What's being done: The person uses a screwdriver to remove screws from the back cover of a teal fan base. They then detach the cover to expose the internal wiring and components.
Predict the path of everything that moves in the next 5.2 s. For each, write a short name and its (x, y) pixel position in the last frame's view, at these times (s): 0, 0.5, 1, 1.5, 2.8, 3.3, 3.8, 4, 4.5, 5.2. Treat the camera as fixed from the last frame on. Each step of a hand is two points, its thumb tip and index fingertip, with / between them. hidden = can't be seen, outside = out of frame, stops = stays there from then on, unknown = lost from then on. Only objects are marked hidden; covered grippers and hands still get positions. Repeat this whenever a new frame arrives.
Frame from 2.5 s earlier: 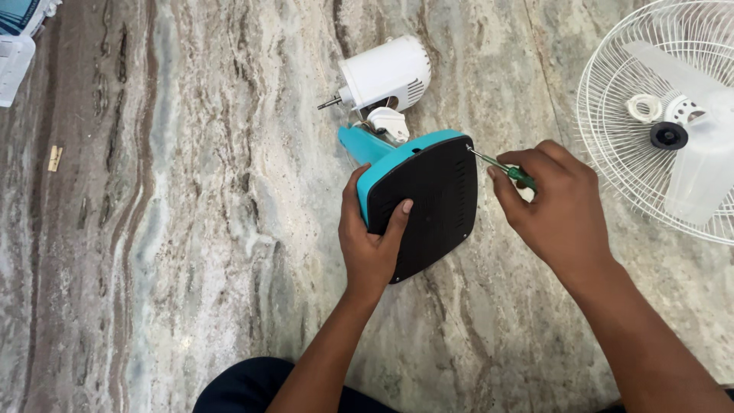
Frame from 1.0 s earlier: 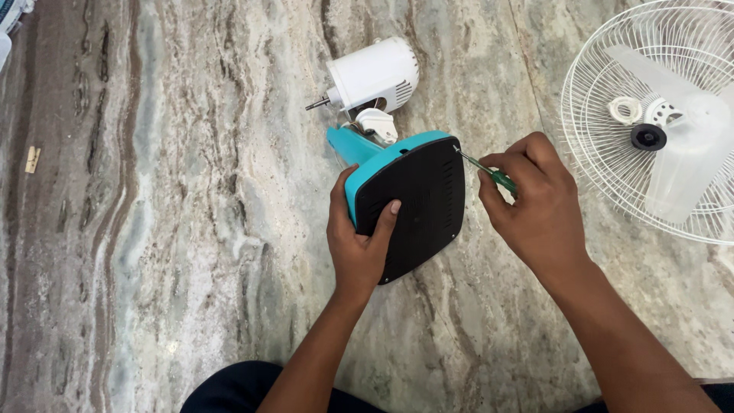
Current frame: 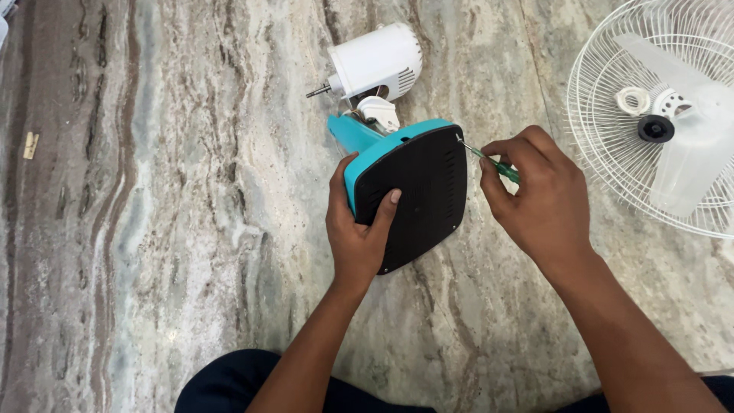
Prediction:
small silver screw: (459, 138) (459, 136) (460, 135) (459, 137) (460, 135) (460, 135) (440, 151) (450, 144) (450, 144) (444, 143)
left hand: (395, 191)/(357, 155) (396, 189)/(356, 154) (396, 190)/(357, 155) (395, 190)/(357, 154) (395, 189)/(357, 154) (394, 189)/(356, 153) (420, 180)/(405, 125) (431, 195)/(428, 128) (436, 184)/(436, 133) (436, 180)/(432, 135)

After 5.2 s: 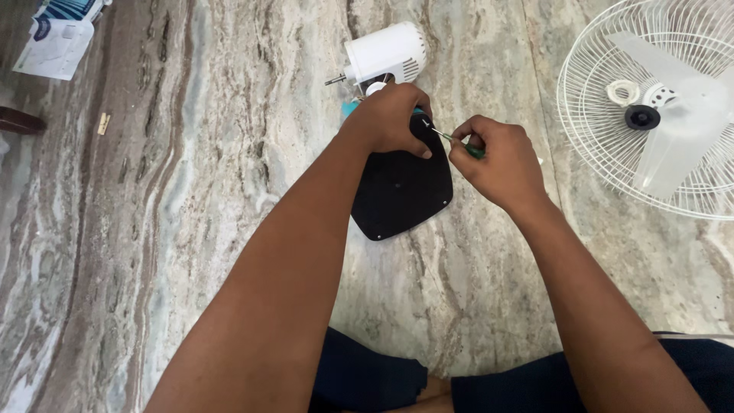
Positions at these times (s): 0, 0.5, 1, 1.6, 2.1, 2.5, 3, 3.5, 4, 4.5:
green-handled screwdriver: (461, 143) (456, 144) (456, 143) (471, 133) (469, 129) (462, 125) (488, 123) (566, 170) (550, 171) (550, 153)
small silver screw: (425, 123) (426, 123) (427, 122) (432, 121) (432, 121) (436, 122) (458, 122) (488, 150) (516, 176) (541, 199)
right hand: (456, 148)/(457, 141) (451, 147)/(454, 139) (450, 147)/(452, 140) (468, 136)/(466, 130) (441, 137)/(451, 119) (437, 131)/(446, 121) (462, 124)/(467, 117) (559, 190)/(567, 183) (549, 192)/(558, 186) (528, 167)/(537, 169)

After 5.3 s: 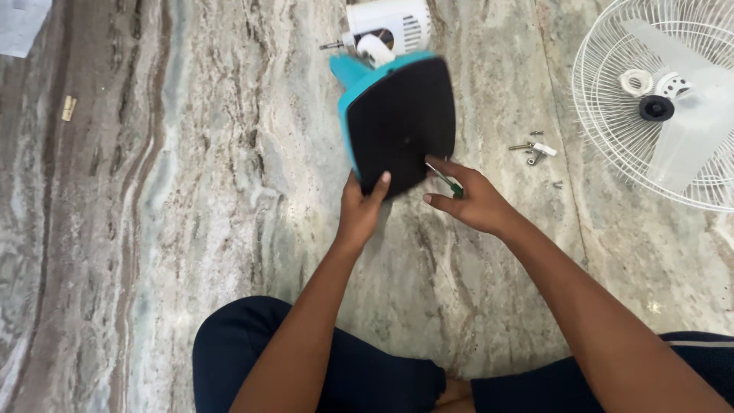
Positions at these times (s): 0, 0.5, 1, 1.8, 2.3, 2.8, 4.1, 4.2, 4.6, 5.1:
teal fan base with black cover: (398, 124) (400, 105) (391, 111) (391, 102) (391, 102) (401, 103) (407, 111) stops
green-handled screwdriver: (447, 181) (423, 193) (426, 184) (420, 189) (411, 189) (407, 196) stops
small silver screw: (384, 236) (384, 236) (384, 236) (383, 172) (384, 173) (383, 176) (386, 182) stops
left hand: (388, 175)/(382, 165) (383, 161)/(391, 161) (373, 157)/(383, 156) (373, 155)/(385, 154) (373, 155)/(385, 153) (382, 157)/(390, 165) (387, 160)/(392, 169) stops
right hand: (426, 198)/(429, 158) (420, 198)/(407, 190) (417, 187)/(412, 178) (418, 192)/(414, 191) (413, 195)/(412, 195) (409, 202)/(407, 193) (412, 203)/(408, 201) (413, 203)/(410, 196) (411, 206)/(408, 193) (431, 215)/(414, 189)

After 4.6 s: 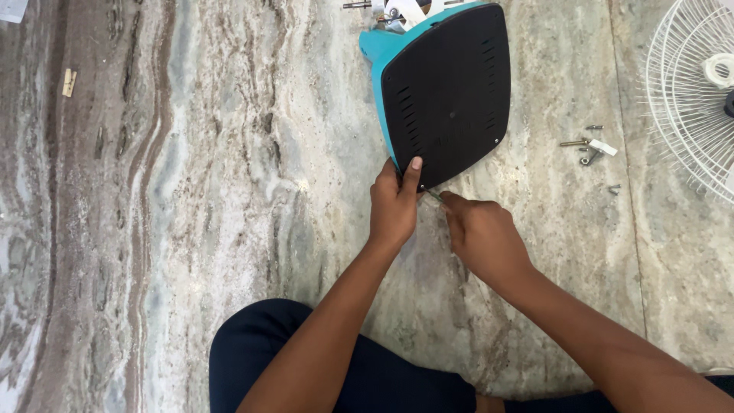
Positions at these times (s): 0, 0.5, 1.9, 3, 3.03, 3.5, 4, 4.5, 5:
green-handled screwdriver: (438, 196) (437, 194) (442, 192) (443, 191) (443, 192) (445, 195) (443, 191) (456, 195) (460, 192)
right hand: (447, 211)/(442, 194) (468, 220)/(449, 189) (455, 207)/(446, 193) (456, 206)/(450, 195) (457, 206)/(449, 193) (449, 204)/(447, 194) (456, 202)/(447, 190) (455, 205)/(446, 190) (453, 199)/(457, 194)

